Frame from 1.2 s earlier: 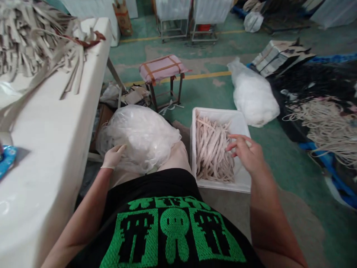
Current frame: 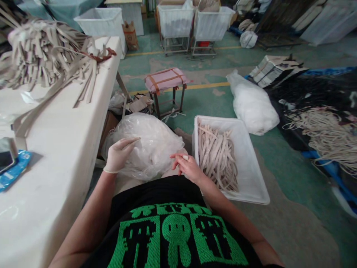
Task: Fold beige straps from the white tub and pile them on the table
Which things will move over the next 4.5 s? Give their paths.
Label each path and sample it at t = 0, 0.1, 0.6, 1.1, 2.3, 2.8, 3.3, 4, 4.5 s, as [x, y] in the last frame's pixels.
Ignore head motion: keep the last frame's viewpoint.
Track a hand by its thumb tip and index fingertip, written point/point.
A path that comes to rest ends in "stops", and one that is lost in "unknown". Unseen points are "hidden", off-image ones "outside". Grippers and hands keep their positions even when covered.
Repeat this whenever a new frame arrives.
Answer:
beige strap: [186, 158] [184, 153] [178, 144] [193, 156] [183, 151] [185, 148] [183, 155] [196, 158] [172, 157]
clear plastic sleeve: [139, 143] [143, 143] [164, 135] [186, 147] [175, 154] [175, 159] [172, 149] [162, 150] [156, 144]
left hand: [135, 144]/[139, 140] [140, 144]/[145, 141] [162, 133]/[167, 126] [170, 151]/[182, 158] [176, 161]/[177, 161] [180, 169]/[180, 168] [182, 165]/[181, 163] [164, 148]/[162, 151] [163, 147]/[163, 149]
right hand: [175, 155]/[169, 158] [171, 154]/[166, 152] [163, 144]/[162, 148] [179, 157]/[174, 158] [170, 151]/[170, 155] [173, 145]/[171, 148] [183, 137]/[175, 137] [195, 145]/[189, 150] [173, 162]/[173, 170]

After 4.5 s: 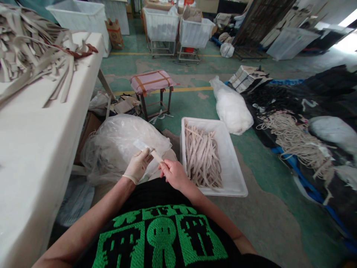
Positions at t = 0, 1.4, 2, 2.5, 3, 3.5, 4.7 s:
beige strap: [158, 159] [178, 147] [169, 154] [166, 156] [168, 149] [162, 151] [163, 154]
clear plastic sleeve: [142, 146] [178, 125] [168, 137] [165, 141] [171, 135] [168, 129] [168, 134]
left hand: [149, 149]/[149, 151] [180, 149]/[180, 151] [173, 147]/[172, 147] [168, 149]/[167, 150] [170, 145]/[168, 142] [163, 146]/[162, 142] [167, 135]/[169, 140]
right hand: [159, 164]/[159, 172] [177, 159]/[172, 166] [170, 162]/[166, 168] [165, 162]/[161, 169] [165, 155]/[161, 160] [160, 162]/[159, 169] [160, 163]/[158, 175]

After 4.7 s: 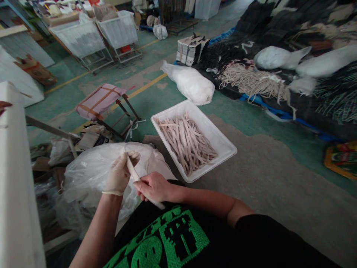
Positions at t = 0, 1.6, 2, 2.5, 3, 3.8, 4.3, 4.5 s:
beige strap: [134, 173] [143, 182] [135, 179] [132, 195] [149, 172] [125, 172] [119, 178] [138, 182]
clear plastic sleeve: [128, 150] [141, 156] [137, 158] [137, 177] [147, 171] [123, 171] [119, 180] [138, 184]
left hand: [128, 151]/[133, 154] [139, 162]/[145, 164] [133, 166]/[139, 171] [132, 177]/[136, 188] [139, 153]/[145, 154] [106, 172]/[124, 157] [128, 178]/[133, 179] [148, 183]/[149, 190]
right hand: [134, 184]/[139, 196] [134, 175]/[136, 188] [142, 165]/[142, 178] [142, 172]/[139, 172] [161, 184]/[164, 188] [139, 180]/[148, 181] [135, 177]/[136, 163] [132, 184]/[135, 181]

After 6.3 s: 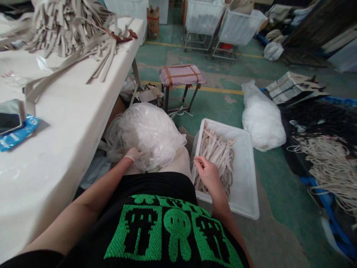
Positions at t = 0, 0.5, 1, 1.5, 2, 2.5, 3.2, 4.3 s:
clear plastic sleeve: [143, 154] [148, 150] [155, 163] [176, 125] [179, 117] [179, 123] [179, 121] [188, 123]
left hand: [146, 153]/[141, 157] [147, 146]/[148, 147] [155, 160]/[156, 164] [158, 157]/[154, 159] [171, 135]/[172, 135] [167, 141]/[169, 146] [176, 143]/[175, 142] [171, 161]/[170, 160]
right hand: [195, 161]/[193, 159] [187, 159]/[184, 159] [152, 154]/[144, 150] [167, 131]/[158, 135] [169, 127]/[159, 128] [194, 101]/[183, 105] [177, 112]/[169, 115] [207, 85]/[197, 90]

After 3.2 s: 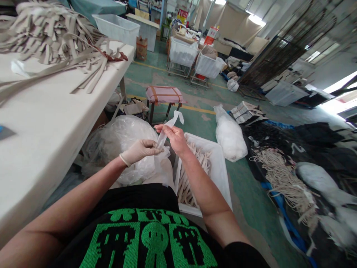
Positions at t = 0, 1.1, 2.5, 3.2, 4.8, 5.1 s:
clear plastic sleeve: [165, 134] [172, 136] hidden hidden hidden hidden
bunch of beige straps: [91, 76] [91, 76] [91, 76] [84, 80] [30, 94] [66, 30]
left hand: [162, 153]/[161, 152] [156, 171]/[155, 170] unknown
right hand: [164, 126]/[156, 128] [187, 107]/[180, 110] [107, 82]/[102, 80] [83, 76]/[85, 80] [19, 97]/[27, 100] [60, 28]/[57, 32]

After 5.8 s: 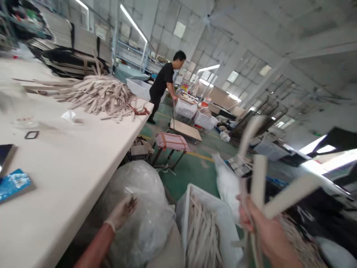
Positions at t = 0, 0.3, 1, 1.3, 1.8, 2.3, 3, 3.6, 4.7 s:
clear plastic sleeve: [131, 194] [139, 199] [143, 213] [141, 209] [138, 207] [141, 203] [186, 213] [191, 220] [192, 231]
bunch of beige straps: [257, 201] [189, 252] outside outside outside outside [196, 264] [201, 257] [199, 252]
left hand: [133, 196]/[133, 196] [138, 199]/[141, 199] [141, 206]/[145, 210] [139, 206]/[142, 212] [138, 209]/[142, 212] [148, 207]/[150, 207] [195, 251]/[190, 247] [198, 242]/[191, 237] [197, 247]/[192, 245]
right hand: [231, 202]/[229, 210] [184, 258]/[183, 262] outside outside outside outside outside outside [188, 263]/outside

